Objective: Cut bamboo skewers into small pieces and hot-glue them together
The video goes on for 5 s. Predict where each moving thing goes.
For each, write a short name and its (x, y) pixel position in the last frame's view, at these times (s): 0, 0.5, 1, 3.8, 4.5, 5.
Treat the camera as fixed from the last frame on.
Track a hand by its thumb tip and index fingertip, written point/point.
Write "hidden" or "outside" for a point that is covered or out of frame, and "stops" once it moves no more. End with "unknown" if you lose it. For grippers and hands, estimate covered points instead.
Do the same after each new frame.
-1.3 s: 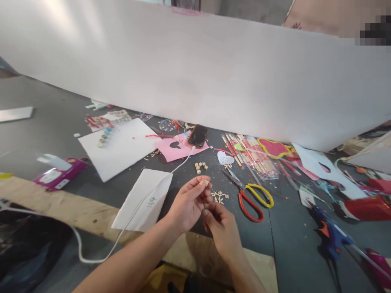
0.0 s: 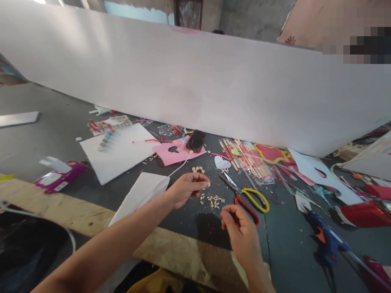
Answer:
small glued bamboo bundle: (208, 184) (218, 202) (217, 208) (185, 190) stops
left hand: (209, 183)/(209, 184) (218, 202)/(215, 200) (218, 207)/(219, 206) (193, 175)/(200, 172) (200, 188)/(206, 184) (200, 198)/(204, 197)
right hand: (224, 210)/(221, 214) (220, 208)/(218, 204) (226, 208)/(223, 212) (280, 249)/(278, 238) (267, 230)/(264, 232) (291, 251)/(289, 252)

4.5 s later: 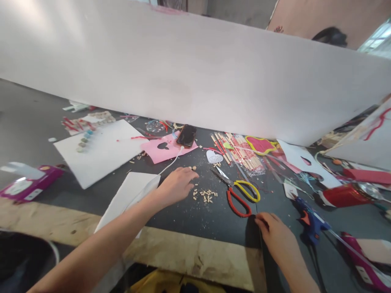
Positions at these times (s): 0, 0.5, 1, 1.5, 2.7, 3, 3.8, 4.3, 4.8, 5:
blue hot glue gun: (310, 217) (310, 217) (310, 217) (314, 221) (298, 219) (303, 219) (298, 224) (296, 222) (264, 212) (262, 212)
small white foam square: (290, 190) (290, 190) (290, 190) (290, 190) (275, 191) (271, 195) (269, 206) (267, 208) stops
left hand: (192, 183)/(198, 179) (193, 194)/(197, 192) (201, 203)/(206, 202) (191, 215)/(197, 212) (191, 224)/(199, 220) (188, 226)/(196, 223) (228, 207)/(236, 202) (280, 224)/(280, 214) (262, 218)/(257, 215) (261, 221)/(254, 218)
right hand: (258, 218)/(256, 220) (280, 235)/(278, 236) (274, 226)/(275, 231) (310, 229)/(313, 231) (293, 228)/(300, 235) (297, 228)/(306, 229) (285, 232)/(298, 228) (284, 232)/(284, 222) (299, 236)/(296, 234) (296, 237)/(292, 236)

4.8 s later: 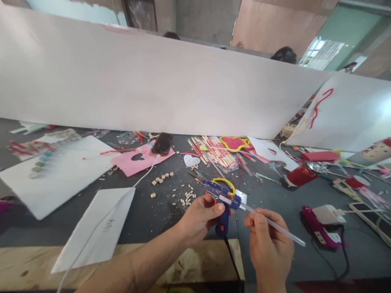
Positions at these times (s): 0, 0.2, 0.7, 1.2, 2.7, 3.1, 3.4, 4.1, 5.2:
blue hot glue gun: (224, 198) (222, 198) (221, 203) (219, 206) (216, 210) (260, 206) (270, 210) hidden (244, 207)
left hand: (226, 204)/(224, 203) (225, 207)/(223, 207) (226, 213)/(226, 208) (227, 215)/(225, 218) (182, 209)/(202, 189) (178, 195)/(186, 195) (176, 202)/(177, 205) (162, 204)/(155, 213) (150, 216)/(157, 215)
right hand: (258, 213)/(257, 213) (256, 215)/(255, 215) (225, 222)/(232, 207) (220, 225)/(221, 212) (225, 226)/(222, 221) (270, 214)/(264, 210) (280, 211)/(277, 218) unknown

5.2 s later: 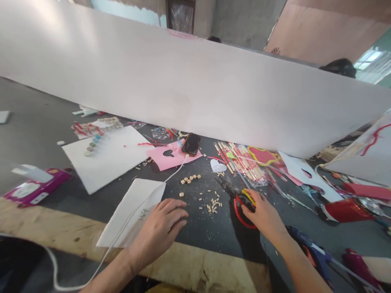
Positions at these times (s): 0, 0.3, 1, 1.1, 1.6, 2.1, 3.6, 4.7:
red and yellow scissors: (242, 201) (243, 194) stops
left hand: (182, 218)/(188, 219) (178, 219)/(185, 221) (181, 192)/(186, 194) (180, 191)/(184, 193) (160, 173)/(166, 171) (140, 168)/(142, 171) (224, 221)/(224, 222) unknown
right hand: (245, 203)/(245, 190) (247, 196)/(250, 186) (242, 223)/(243, 210) (241, 227)/(242, 214) (239, 233)/(239, 222) (238, 233)/(237, 222) (228, 217)/(222, 217) (234, 242)/(228, 239)

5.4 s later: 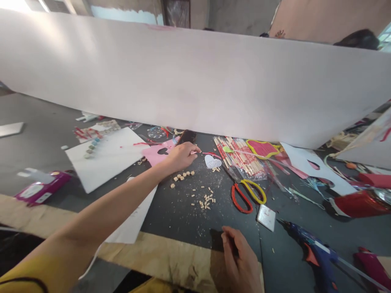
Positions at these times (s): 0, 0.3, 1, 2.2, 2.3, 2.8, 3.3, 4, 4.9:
left hand: (194, 154)/(199, 152) (176, 175)/(184, 171) (175, 177)/(180, 174) (174, 178)/(175, 179) (174, 178)/(177, 178) (182, 175)/(181, 176) (188, 174)/(186, 172) (130, 191)/(134, 184) (140, 214)/(150, 208)
right hand: (226, 236)/(222, 231) (222, 238)/(219, 232) (223, 239)/(219, 232) (222, 237)/(218, 231) (223, 237)/(219, 231) (224, 237)/(219, 232) (223, 236)/(219, 231) (230, 238)/(225, 228) (231, 229)/(228, 231)

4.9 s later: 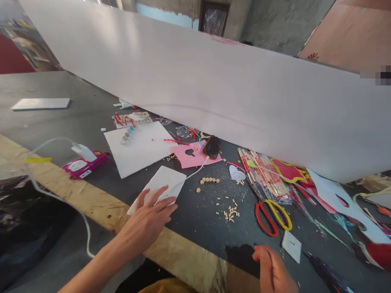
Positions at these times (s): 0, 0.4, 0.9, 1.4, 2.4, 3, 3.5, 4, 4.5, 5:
left hand: (170, 213)/(179, 208) (198, 209)/(201, 197) (201, 201)/(204, 188) (199, 225)/(203, 209) (191, 231)/(193, 216) (195, 218)/(201, 206) (217, 185)/(221, 184) (226, 177)/(230, 177) (222, 179)/(223, 182) (216, 179)/(218, 178)
right hand: (262, 252)/(255, 253) (240, 230)/(237, 219) (242, 232)/(238, 221) (226, 191)/(222, 183) (225, 183)/(223, 179) (284, 244)/(275, 257) (273, 261)/(265, 272) (265, 255)/(257, 263) (253, 251)/(247, 258) (251, 251)/(244, 256)

